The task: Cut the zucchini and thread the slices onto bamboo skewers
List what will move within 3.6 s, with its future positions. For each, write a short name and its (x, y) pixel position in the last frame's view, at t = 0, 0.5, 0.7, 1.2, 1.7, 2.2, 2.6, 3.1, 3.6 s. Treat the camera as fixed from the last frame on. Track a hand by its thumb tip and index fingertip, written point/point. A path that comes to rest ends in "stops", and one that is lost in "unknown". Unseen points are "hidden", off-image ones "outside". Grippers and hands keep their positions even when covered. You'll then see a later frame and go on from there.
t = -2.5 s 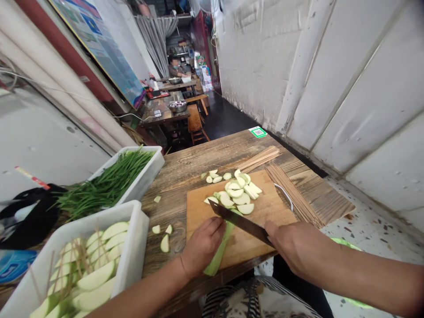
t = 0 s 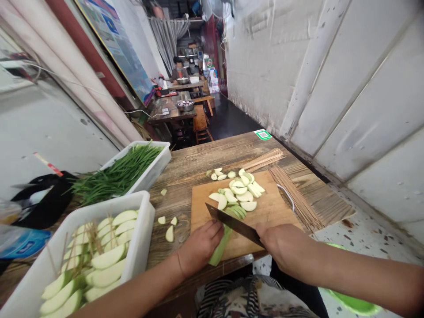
dark cleaver: (237, 225) (236, 226) (238, 228) (235, 228) (233, 232) (231, 233) (230, 235) stops
left hand: (218, 239)/(228, 231) (218, 239)/(225, 233) (220, 239)/(226, 233) (216, 247)/(225, 239) (217, 247)/(226, 239) (213, 273)/(221, 247) (214, 267)/(222, 247) (213, 264)/(220, 246) (214, 263)/(220, 247)
right hand: (277, 250)/(263, 242) (279, 251)/(267, 244) (276, 253)/(263, 245) (280, 253)/(266, 247) (276, 256)/(261, 249) (282, 260)/(265, 251) (274, 260)/(262, 255) (279, 264)/(266, 256) (275, 262)/(260, 255)

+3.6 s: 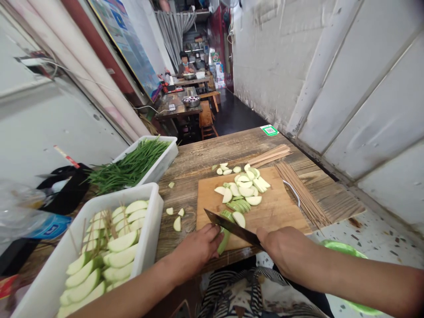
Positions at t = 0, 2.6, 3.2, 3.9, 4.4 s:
dark cleaver: (235, 229) hidden (228, 242) (227, 246) (248, 193)
halved zucchini: (223, 241) (219, 245) (218, 245) (216, 246) hidden
left hand: (219, 251)/(225, 237) (208, 255)/(216, 250) (209, 255)/(214, 251) (212, 258)/(217, 251) (227, 238)/(218, 216)

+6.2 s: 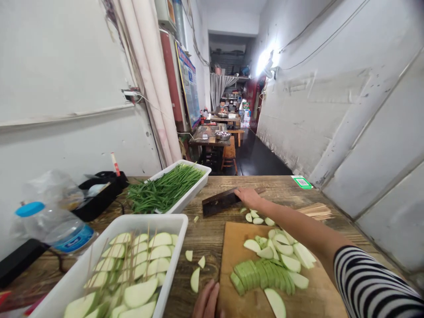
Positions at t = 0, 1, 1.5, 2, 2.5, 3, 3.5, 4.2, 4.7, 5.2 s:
bamboo skewer: hidden hidden hidden hidden (405, 288) outside outside outside outside outside
half-moon zucchini slice: (299, 280) (299, 280) (299, 280) (299, 280) (299, 280) (299, 280) (320, 301) (322, 310) (280, 281) (277, 282)
right hand: (239, 200)/(237, 195) (286, 215)/(284, 208) (384, 307)/(382, 300) (371, 294)/(367, 286) outside outside outside outside outside outside

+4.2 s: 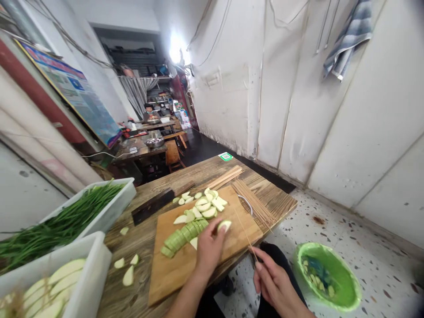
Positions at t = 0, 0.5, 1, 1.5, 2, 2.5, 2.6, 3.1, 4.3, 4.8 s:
bamboo skewer: (249, 242) (213, 258) (211, 256) (210, 257) (211, 258) (212, 254) (213, 252) (216, 248) (222, 248) (233, 250)
half-moon zucchini slice: (224, 226) (193, 227) (191, 228) (194, 229) (193, 230) (199, 230) (199, 228) (206, 223) (213, 228) (228, 238)
left hand: (224, 226)/(224, 219) (189, 228)/(189, 227) (186, 229)/(188, 225) (189, 231)/(191, 226) (188, 231)/(189, 227) (194, 228)/(196, 226) (194, 223)/(197, 222) (201, 219)/(203, 217) (211, 223)/(212, 223) (225, 231)/(226, 234)
right hand: (256, 262)/(247, 252) (227, 277)/(218, 270) (222, 275)/(213, 266) (223, 278)/(213, 268) (223, 279)/(213, 271) (219, 267)/(211, 268) (218, 264)/(211, 265) (222, 260)/(213, 259) (225, 256)/(224, 271) (232, 250)/(230, 265)

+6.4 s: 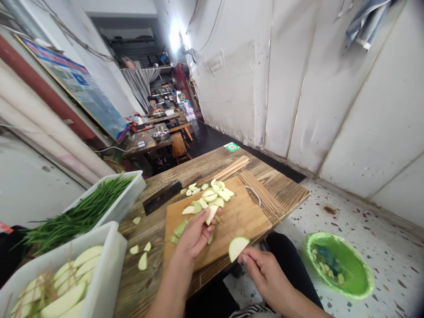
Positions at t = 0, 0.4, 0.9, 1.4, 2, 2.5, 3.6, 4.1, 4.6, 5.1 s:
bamboo skewer: (237, 246) (228, 242) (229, 241) (230, 240) (234, 243) (237, 239) (243, 237) (246, 240) (264, 228) (268, 228)
half-moon zucchini slice: (238, 247) (235, 251) (236, 250) (237, 250) (238, 249) (237, 237) (247, 244) (248, 244) (266, 232) (271, 232)
half-moon zucchini slice: (211, 214) (208, 215) (211, 215) (214, 216) (220, 220) (229, 221) (234, 219) (243, 230) (261, 220) (266, 220)
left hand: (212, 210)/(215, 207) (209, 210)/(211, 210) (209, 211)/(212, 207) (211, 211)/(214, 209) (218, 215)/(220, 213) (228, 216)/(230, 216) (231, 214)/(237, 217) (240, 220)/(246, 221) (231, 196)/(235, 194) unknown
right hand: (243, 256)/(242, 269) (240, 259)/(240, 273) (240, 258)/(239, 271) (240, 258)/(238, 271) (241, 256)/(238, 268) (240, 244)/(238, 256) (249, 253)/(248, 266) (250, 251)/(250, 265) (269, 238)/(266, 250) (274, 239)/(269, 251)

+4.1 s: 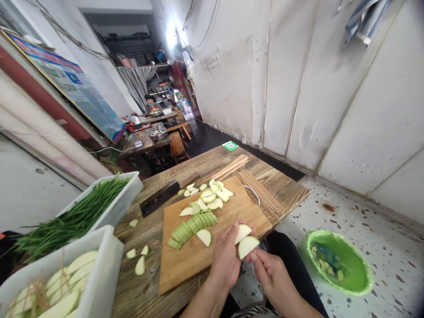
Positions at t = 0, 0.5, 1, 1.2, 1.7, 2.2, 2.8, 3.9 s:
bamboo skewer: (246, 242) (264, 229) (268, 229) (259, 232) (238, 245) (236, 249) stops
half-moon zucchini slice: (248, 246) (266, 234) (271, 233) (262, 238) (243, 252) (241, 256) (242, 259) (241, 260)
half-moon zucchini slice: (242, 232) (260, 221) (265, 221) (256, 225) (235, 239) (232, 244) stops
half-moon zucchini slice: hidden hidden hidden (221, 195) (205, 212) (208, 214) (208, 212) (217, 217)
left hand: (239, 222)/(246, 223) (230, 197)/(234, 194) unknown
right hand: (250, 254)/(249, 268) (269, 240)/(266, 252) (274, 241)/(269, 253) (266, 246)/(261, 258) (246, 261)/(247, 276) (245, 265)/(245, 281) (246, 269)/(245, 284) (244, 268)/(246, 284)

